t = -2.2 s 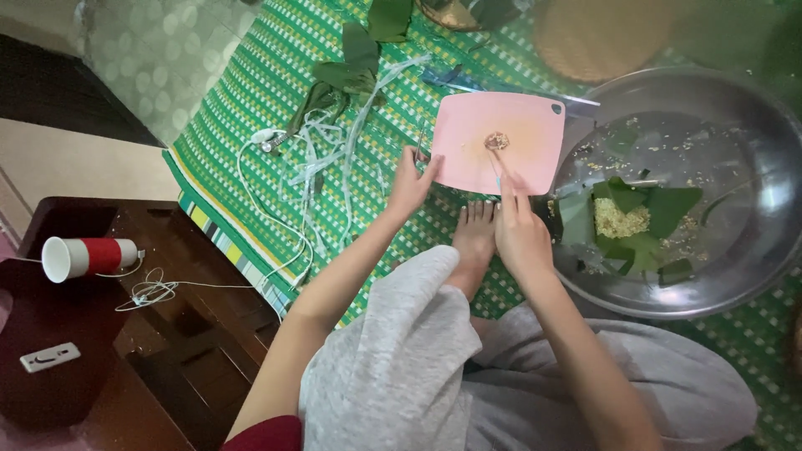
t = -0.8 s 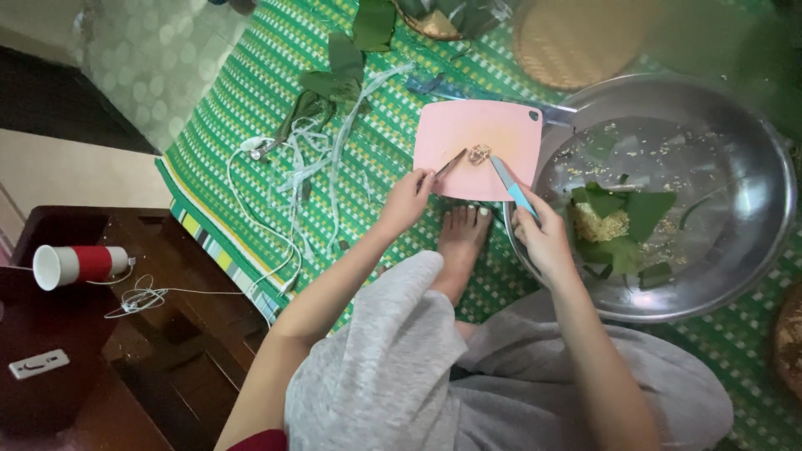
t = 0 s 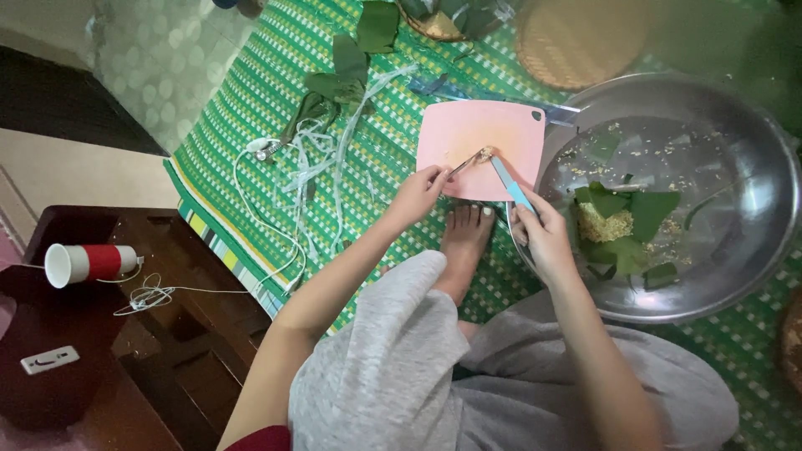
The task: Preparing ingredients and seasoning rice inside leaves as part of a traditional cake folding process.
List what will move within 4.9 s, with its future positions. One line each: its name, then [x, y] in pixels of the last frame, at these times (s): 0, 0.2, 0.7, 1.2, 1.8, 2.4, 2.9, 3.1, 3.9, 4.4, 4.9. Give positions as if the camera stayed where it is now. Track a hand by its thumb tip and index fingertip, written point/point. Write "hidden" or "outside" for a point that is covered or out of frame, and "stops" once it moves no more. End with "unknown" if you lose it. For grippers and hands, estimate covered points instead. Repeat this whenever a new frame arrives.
knife with light blue handle: [513, 187] [513, 190] [516, 193] [512, 190] [522, 183] [520, 189] [515, 188] [519, 188] [532, 173] [512, 182] [520, 185]
chunk of meat coated with grains: [484, 154] [485, 155] [490, 155] [489, 153] [487, 156] [491, 156] [496, 154] [498, 154] [517, 138] [485, 153] [476, 155]
right hand: [521, 206]/[519, 187] [522, 205]/[520, 187] [524, 202]/[519, 188] [521, 205]/[516, 189] [531, 200]/[528, 183] [528, 200]/[524, 187] [523, 198]/[520, 182] [526, 198]/[524, 182] [538, 190]/[540, 171] [516, 209]/[514, 182] [520, 208]/[524, 180]

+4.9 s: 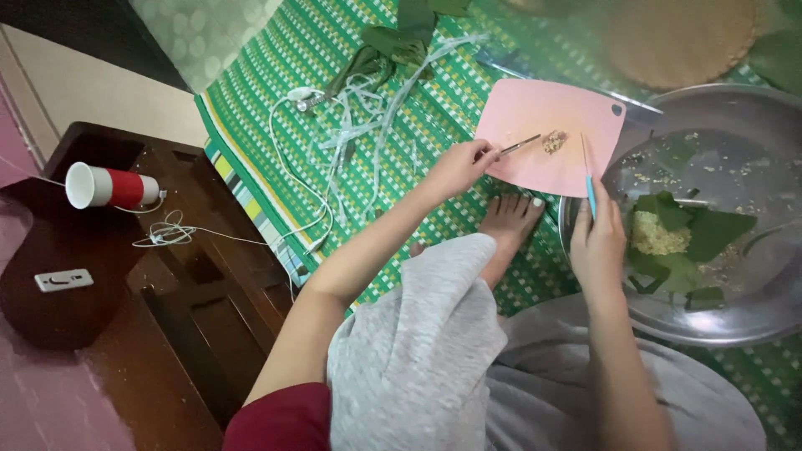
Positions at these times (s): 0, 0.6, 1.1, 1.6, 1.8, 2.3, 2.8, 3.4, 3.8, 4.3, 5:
knife with light blue handle: [589, 180] [576, 173] [574, 179] [572, 177] [569, 178] [564, 174] [565, 173] [562, 173] [557, 175] [556, 180] [557, 160]
small metal fork: [518, 145] [526, 166] [513, 151] [519, 143] [523, 147] [522, 145] [536, 144] stops
left hand: [497, 152]/[494, 160] [506, 172]/[502, 172] [491, 160]/[487, 161] [497, 151]/[493, 153] [499, 153]/[496, 154] [503, 157]/[506, 148] [514, 156]/[519, 151] [512, 156]/[516, 153] [519, 156]/[517, 160] [517, 157]/[518, 161] [508, 168]/[513, 162]
right hand: [583, 205]/[594, 176] [570, 199]/[582, 168] [574, 199]/[578, 172] [570, 203]/[578, 170] [569, 205]/[575, 171] [560, 207]/[569, 169] [560, 208]/[569, 170] [556, 210]/[567, 175] [549, 210]/[561, 175] [556, 212]/[565, 174] [549, 200]/[561, 158]

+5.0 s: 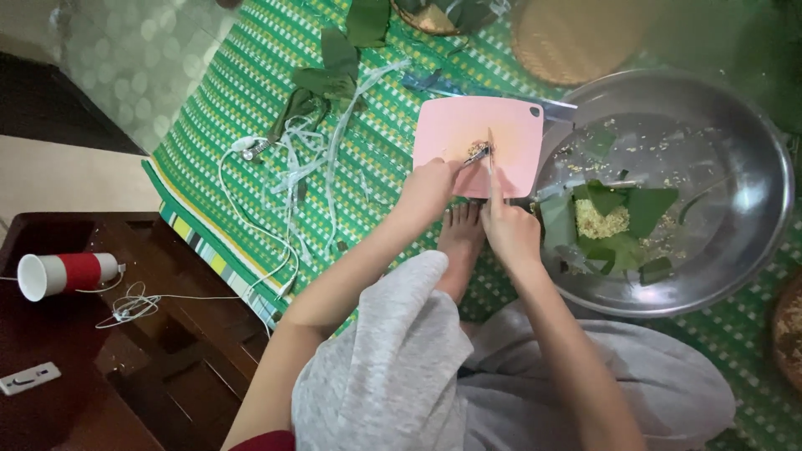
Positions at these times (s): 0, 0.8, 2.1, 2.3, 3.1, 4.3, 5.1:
knife with light blue handle: [493, 169] [493, 161] [490, 171] [491, 182] [493, 193] [500, 205] [501, 197]
right hand: [493, 207]/[494, 167] [490, 207]/[495, 165] [490, 219]/[491, 174] [493, 231]/[494, 186] [497, 244]/[496, 200] [502, 238]/[508, 201] [501, 232]/[508, 194]

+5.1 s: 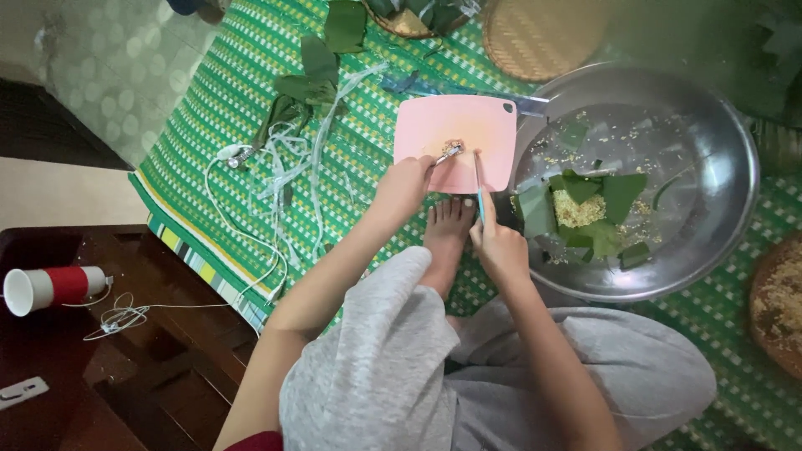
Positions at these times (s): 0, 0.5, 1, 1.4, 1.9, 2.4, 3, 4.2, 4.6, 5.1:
knife with light blue handle: [480, 190] [478, 190] [468, 179] [468, 180] [467, 183] [468, 187] [467, 190] [473, 190] [470, 191] [468, 185]
chunk of meat coated with grains: [454, 148] [452, 149] [451, 152] [451, 149] [451, 149] [461, 145] [470, 146] [450, 149] stops
left hand: [429, 171]/[433, 167] [428, 173]/[431, 170] [427, 180]/[432, 177] [430, 175]/[435, 171] [431, 176]/[435, 171] [430, 177]/[432, 172] [432, 171]/[436, 161] [418, 185]/[429, 168] stops
right hand: [482, 224]/[486, 187] [480, 225]/[485, 187] [470, 218]/[469, 179] [469, 222]/[472, 185] [469, 229]/[471, 191] [468, 232]/[472, 197] [469, 233]/[471, 198] [476, 226]/[481, 188] [474, 228]/[475, 190] [476, 224]/[472, 186]

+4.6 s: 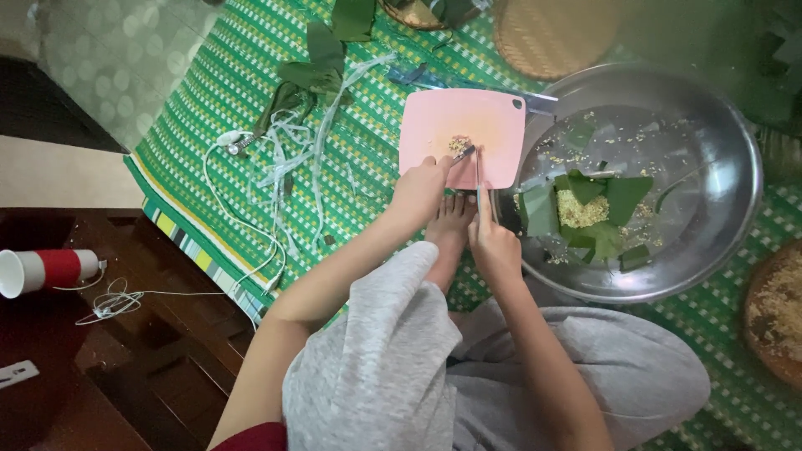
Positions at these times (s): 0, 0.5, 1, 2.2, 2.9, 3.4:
knife with light blue handle: [479, 185] [476, 179] [481, 175] [482, 183] [623, 254] [626, 246]
small metal fork: [460, 157] [456, 153] [453, 152] [444, 152] [460, 144] [473, 152]
chunk of meat coated with grains: [460, 144] [460, 144] [460, 144] [447, 142] [481, 138] [496, 138]
left hand: [432, 186]/[446, 166] [427, 184]/[441, 169] [434, 190]/[437, 168] [426, 172]/[430, 164] [443, 161]/[447, 152] [455, 168]/[458, 159]
right hand: [481, 223]/[484, 184] [483, 219]/[481, 181] [483, 215]/[484, 176] [491, 214]/[481, 182] [622, 274]/[631, 254] [629, 263]/[632, 252]

